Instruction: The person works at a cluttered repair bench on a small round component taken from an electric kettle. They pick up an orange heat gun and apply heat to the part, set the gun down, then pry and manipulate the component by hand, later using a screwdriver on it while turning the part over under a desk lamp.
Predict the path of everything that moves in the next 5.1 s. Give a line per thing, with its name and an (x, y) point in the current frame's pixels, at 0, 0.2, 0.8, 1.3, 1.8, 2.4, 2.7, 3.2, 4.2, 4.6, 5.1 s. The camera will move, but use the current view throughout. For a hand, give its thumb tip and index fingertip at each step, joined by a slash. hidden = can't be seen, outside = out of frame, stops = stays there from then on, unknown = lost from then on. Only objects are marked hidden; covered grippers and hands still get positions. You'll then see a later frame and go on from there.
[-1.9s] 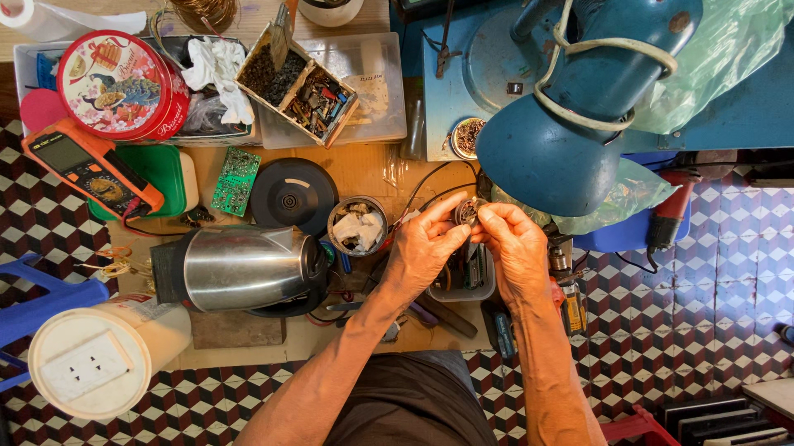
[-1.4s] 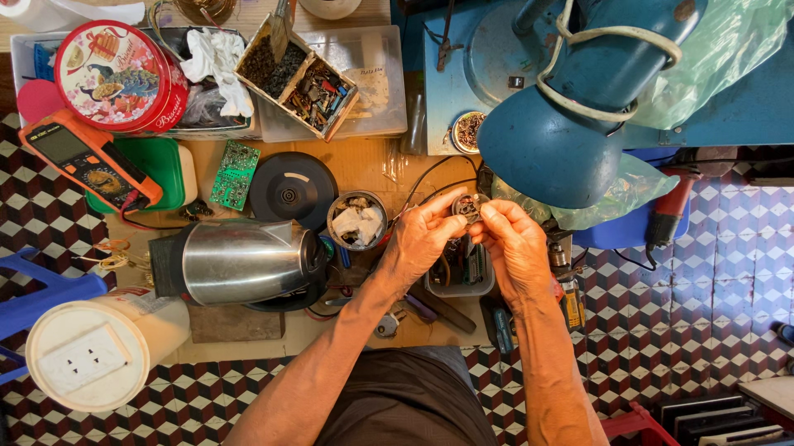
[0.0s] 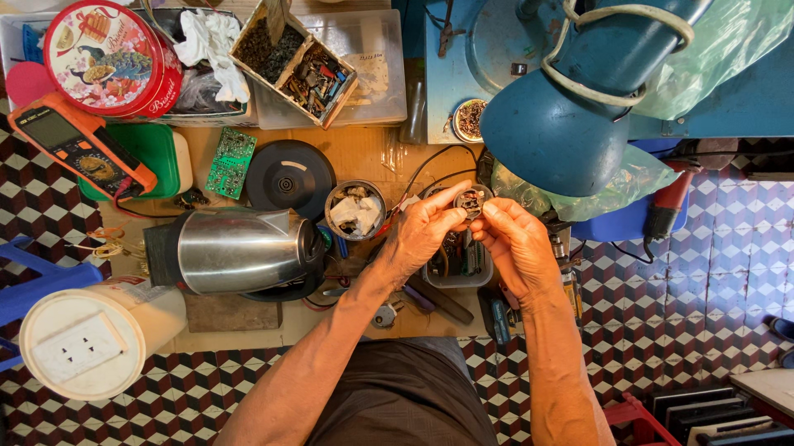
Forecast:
small round black kettle component: (468, 203) (467, 204) (462, 206) (460, 204) (408, 192) (316, 218) (315, 222) (311, 240) (443, 165) (450, 150) (446, 153)
blue-handled screwdriver: (341, 244) (341, 244) (341, 244) (341, 244) (341, 244) (341, 244) (341, 244) (340, 233) (539, 223) (565, 209) (540, 199)
left hand: (460, 211)/(465, 184) (461, 211)/(468, 183) (469, 211)/(473, 191) (463, 212)/(467, 191) (412, 203)/(417, 179) (318, 230)/(323, 203) (316, 233)/(322, 205) (311, 250)/(314, 222) (453, 172)/(444, 143) (460, 160)/(448, 131) (457, 161)/(446, 132)
right hand: (493, 206)/(484, 207) (492, 207)/(484, 209) (483, 211)/(481, 207) (487, 208)/(481, 204) (497, 237)/(486, 242) (397, 310)/(400, 306) (374, 298)/(381, 273) (344, 233)/(353, 233) (550, 208)/(544, 194) (561, 197)/(555, 183) (545, 190)/(540, 176)

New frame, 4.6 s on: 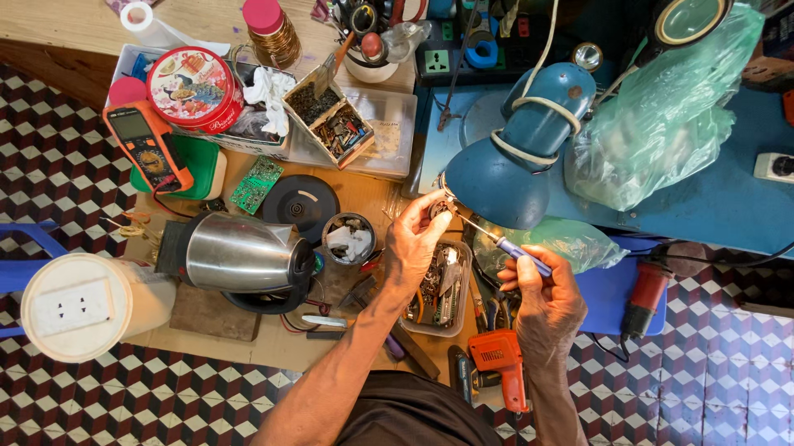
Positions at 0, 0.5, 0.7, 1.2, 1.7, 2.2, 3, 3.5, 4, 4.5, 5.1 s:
small round black kettle component: (440, 208) (437, 209) (437, 211) (435, 217) (435, 218) (434, 216) (430, 218) (424, 219) (423, 223) (429, 231) (426, 237)
blue-handled screwdriver: (507, 247) (493, 240) (491, 241) (487, 244) (483, 245) (483, 244) (474, 247) (472, 249) (466, 252) (472, 258) (478, 266)
left hand: (447, 217)/(442, 193) (445, 217)/(440, 193) (445, 219)/(441, 196) (444, 225)/(439, 200) (442, 224)/(438, 201) (441, 225)/(437, 202) (438, 226)/(433, 202) (432, 225)/(427, 202) (431, 230)/(426, 208) (435, 238)/(431, 217) (432, 245)/(429, 223)
right hand: (526, 259)/(523, 247) (515, 253)/(513, 241) (515, 255)/(514, 243) (513, 256)/(510, 245) (509, 259)/(506, 248) (511, 258)/(509, 246) (492, 257)/(496, 243) (484, 252)/(489, 243) (481, 253)/(485, 246) (482, 253)/(487, 250) (478, 256)/(477, 268)

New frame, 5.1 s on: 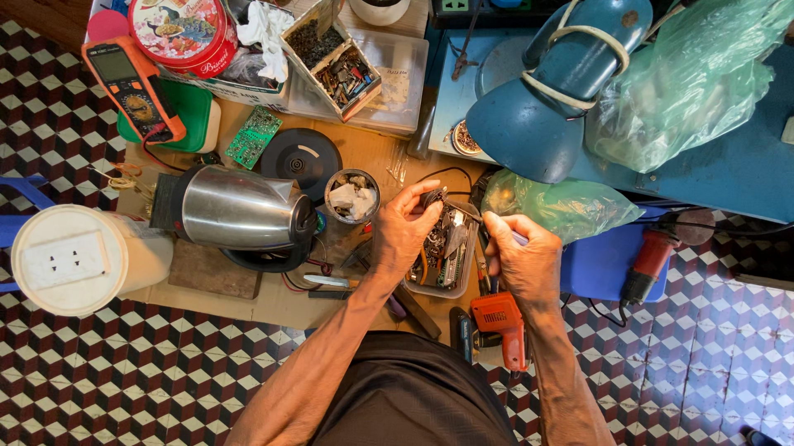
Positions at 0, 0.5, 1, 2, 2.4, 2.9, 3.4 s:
small round black kettle component: (433, 198) (425, 210) (421, 223) (427, 230) (426, 232) (397, 227) (384, 222)
blue-handled screwdriver: (493, 225) (492, 221) (487, 226) (489, 236) (489, 241) (425, 256) (405, 250)
left hand: (438, 206)/(437, 183) (422, 202)/(429, 198) (424, 211)/(430, 213) (436, 214)/(442, 213) (434, 215)/(443, 216) (388, 199)/(406, 223) (371, 204)/(390, 214)
right hand: (487, 218)/(485, 230) (487, 215)/(494, 209) (483, 224)/(488, 220) (494, 227)/(495, 228) (490, 233)/(488, 234) (426, 265)/(427, 248) (405, 264)/(406, 249)

